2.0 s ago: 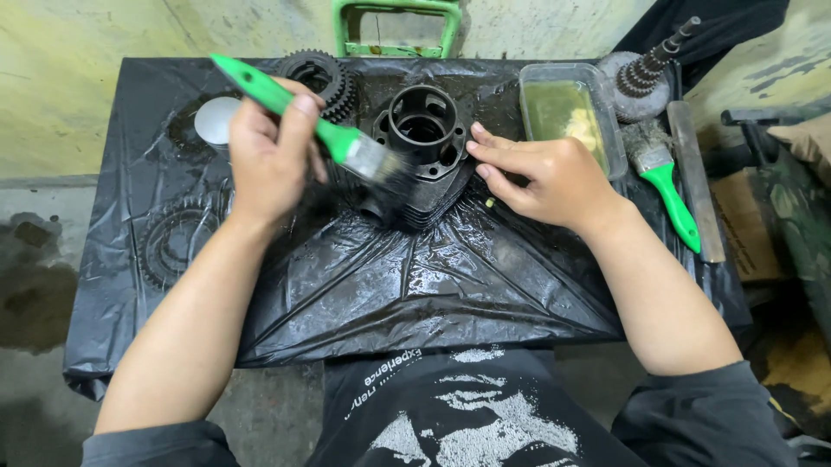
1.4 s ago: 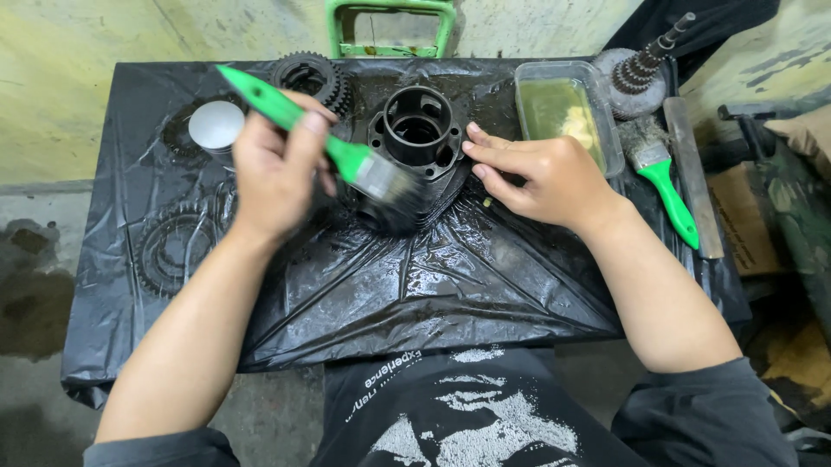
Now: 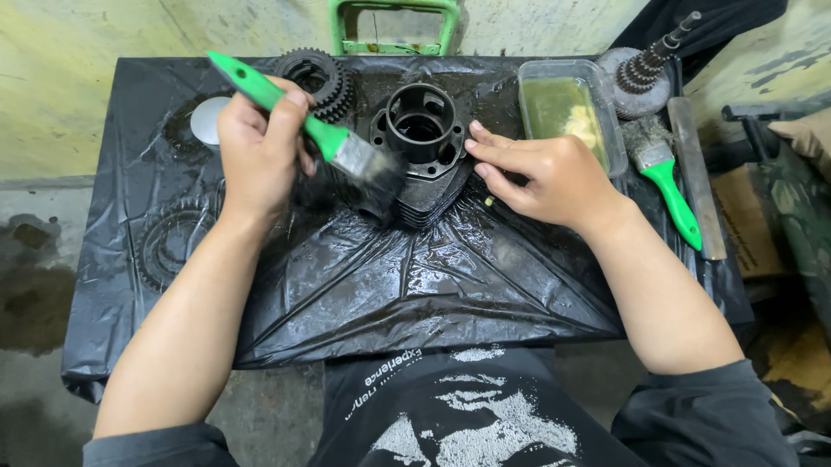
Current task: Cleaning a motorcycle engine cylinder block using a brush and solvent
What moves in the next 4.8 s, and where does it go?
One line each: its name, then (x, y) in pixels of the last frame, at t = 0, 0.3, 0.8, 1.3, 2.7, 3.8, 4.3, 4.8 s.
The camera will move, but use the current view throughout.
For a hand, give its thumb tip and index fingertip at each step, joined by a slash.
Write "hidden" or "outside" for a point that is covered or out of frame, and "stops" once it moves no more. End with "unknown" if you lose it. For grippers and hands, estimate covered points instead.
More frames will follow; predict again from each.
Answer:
green-handled paintbrush: (312, 127) (326, 134) (318, 129) (316, 127) (322, 129) (355, 150) stops
left hand: (300, 92)/(305, 105) (318, 103)/(323, 107) (308, 102)/(318, 99) (304, 99)/(314, 98) (323, 107)/(316, 105) (351, 134)/(346, 116) (352, 129)/(346, 118) (346, 128)/(344, 109)

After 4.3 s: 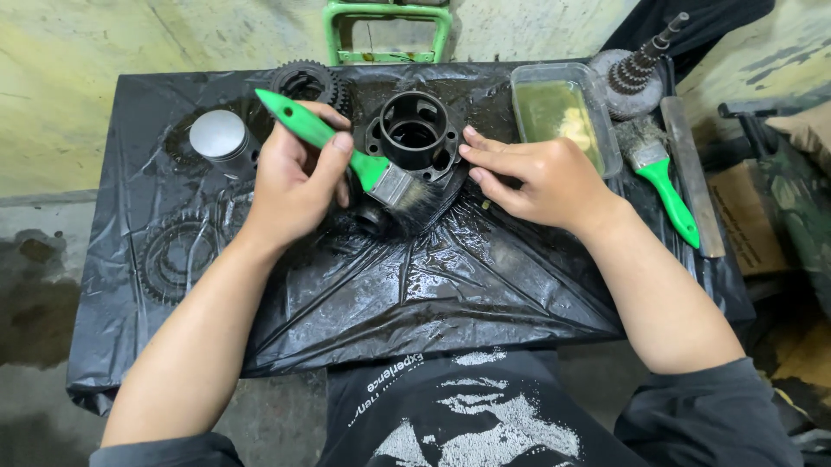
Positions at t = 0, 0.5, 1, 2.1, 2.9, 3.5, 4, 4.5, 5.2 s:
green-handled paintbrush: (351, 157) (349, 155) (345, 157) (341, 153) (341, 153) (343, 160) (336, 156) (309, 142) (350, 157)
left hand: (347, 137)/(341, 127) (342, 136)/(340, 118) (339, 137)/(337, 119) (333, 131)/(333, 117) (336, 132)/(334, 119) (342, 139)/(332, 132) (334, 136)/(326, 126) (305, 117)/(292, 113) (343, 139)/(332, 129)

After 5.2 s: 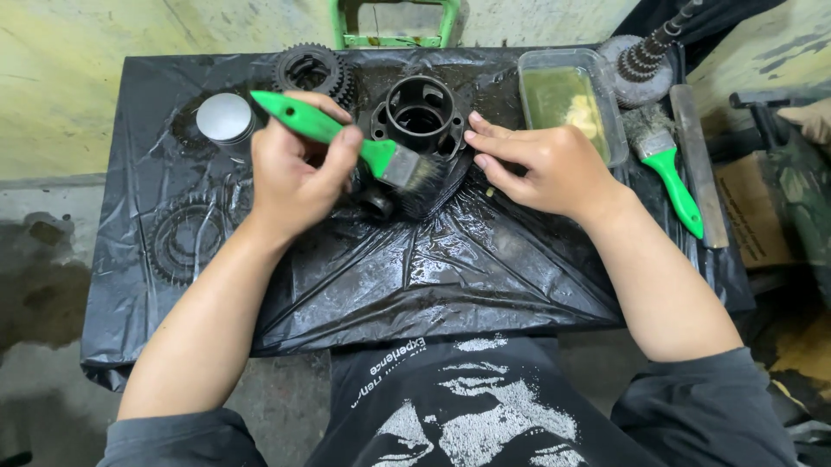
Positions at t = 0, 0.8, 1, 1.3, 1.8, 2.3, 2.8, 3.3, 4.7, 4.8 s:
green-handled paintbrush: (353, 141) (332, 127) (335, 131) (351, 138) (354, 139) (346, 137) (347, 142) (345, 137) (336, 132) (339, 130)
left hand: (347, 124)/(336, 113) (327, 108)/(317, 95) (328, 109)/(317, 97) (352, 125)/(339, 115) (359, 134)/(352, 114) (349, 126)/(345, 114) (350, 129)/(348, 118) (346, 125)/(343, 118) (335, 123)/(323, 103) (339, 114)/(323, 103)

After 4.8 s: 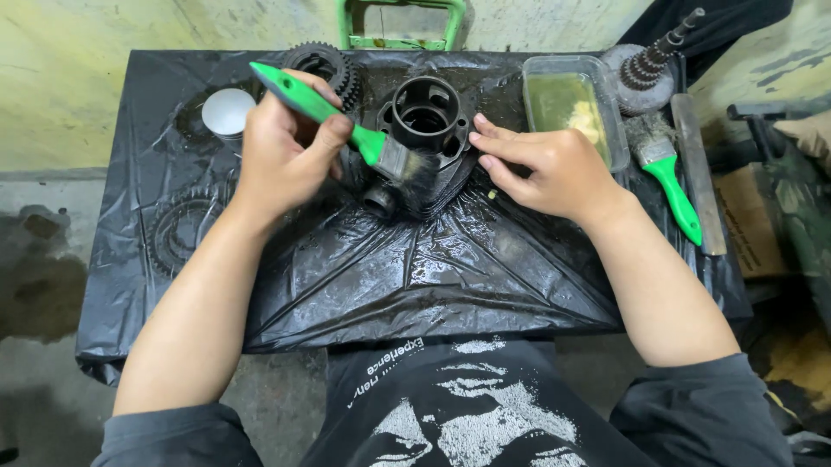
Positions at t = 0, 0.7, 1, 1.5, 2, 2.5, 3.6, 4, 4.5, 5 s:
green-handled paintbrush: (348, 130) (318, 130) (299, 119) (313, 118) (312, 119) (305, 118) (322, 133) (354, 135) (350, 138) (331, 121)
left hand: (348, 114)/(332, 103) (317, 92)/(309, 101) (289, 77)/(291, 82) (300, 78)/(300, 92) (310, 88)/(297, 91) (303, 79)/(292, 84) (315, 96)/(313, 94) (351, 113)/(348, 115) (350, 115)/(347, 110) (331, 93)/(329, 101)

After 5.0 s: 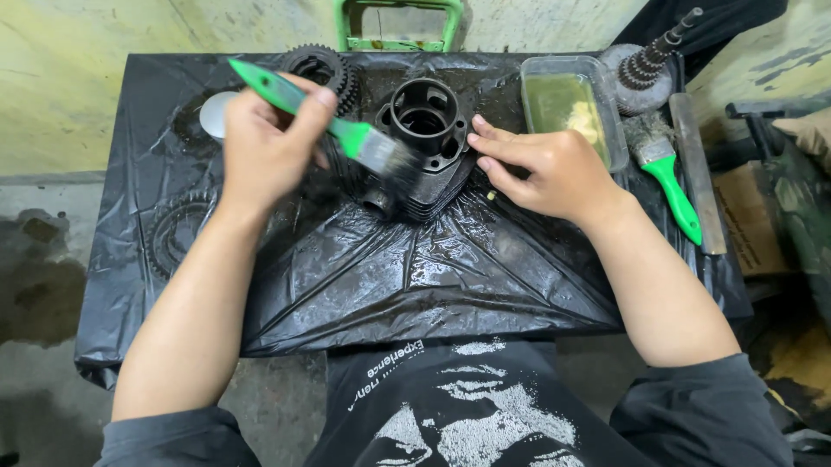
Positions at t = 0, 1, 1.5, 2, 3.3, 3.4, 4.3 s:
green-handled paintbrush: (330, 123) (310, 119) (348, 140) (348, 143) (307, 125) (314, 127) (316, 115)
left hand: (330, 94)/(327, 103) (301, 83)/(302, 82) (342, 141)/(347, 120) (341, 149)/(356, 130) (309, 94)/(306, 109) (314, 94)/(309, 107) (308, 80)/(301, 94)

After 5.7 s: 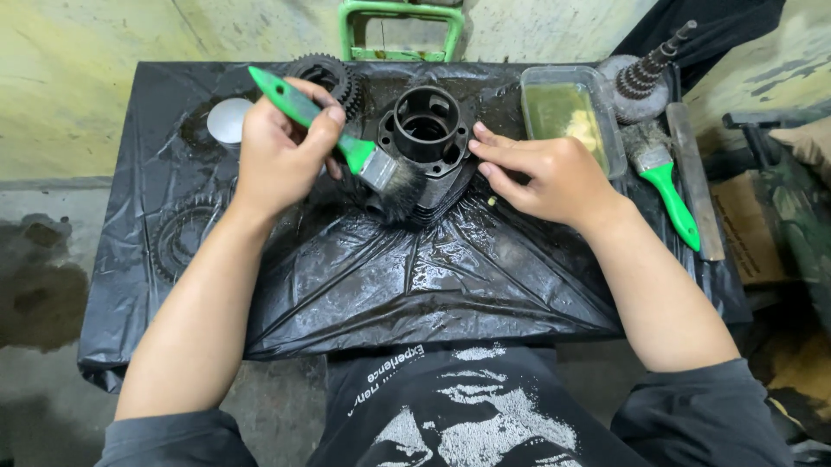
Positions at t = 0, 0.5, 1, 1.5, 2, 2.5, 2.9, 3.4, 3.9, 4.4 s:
green-handled paintbrush: (340, 139) (314, 125) (311, 121) (318, 125) (301, 120) (294, 116) (270, 102) (296, 113) (308, 123) (299, 136)
left hand: (340, 111)/(332, 109) (307, 90)/(308, 88) (320, 99)/(333, 117) (321, 102)/(332, 121) (304, 94)/(322, 114) (296, 86)/(310, 107) (269, 69)/(286, 95) (302, 88)/(318, 109) (315, 100)/(326, 120) (306, 105)/(319, 141)

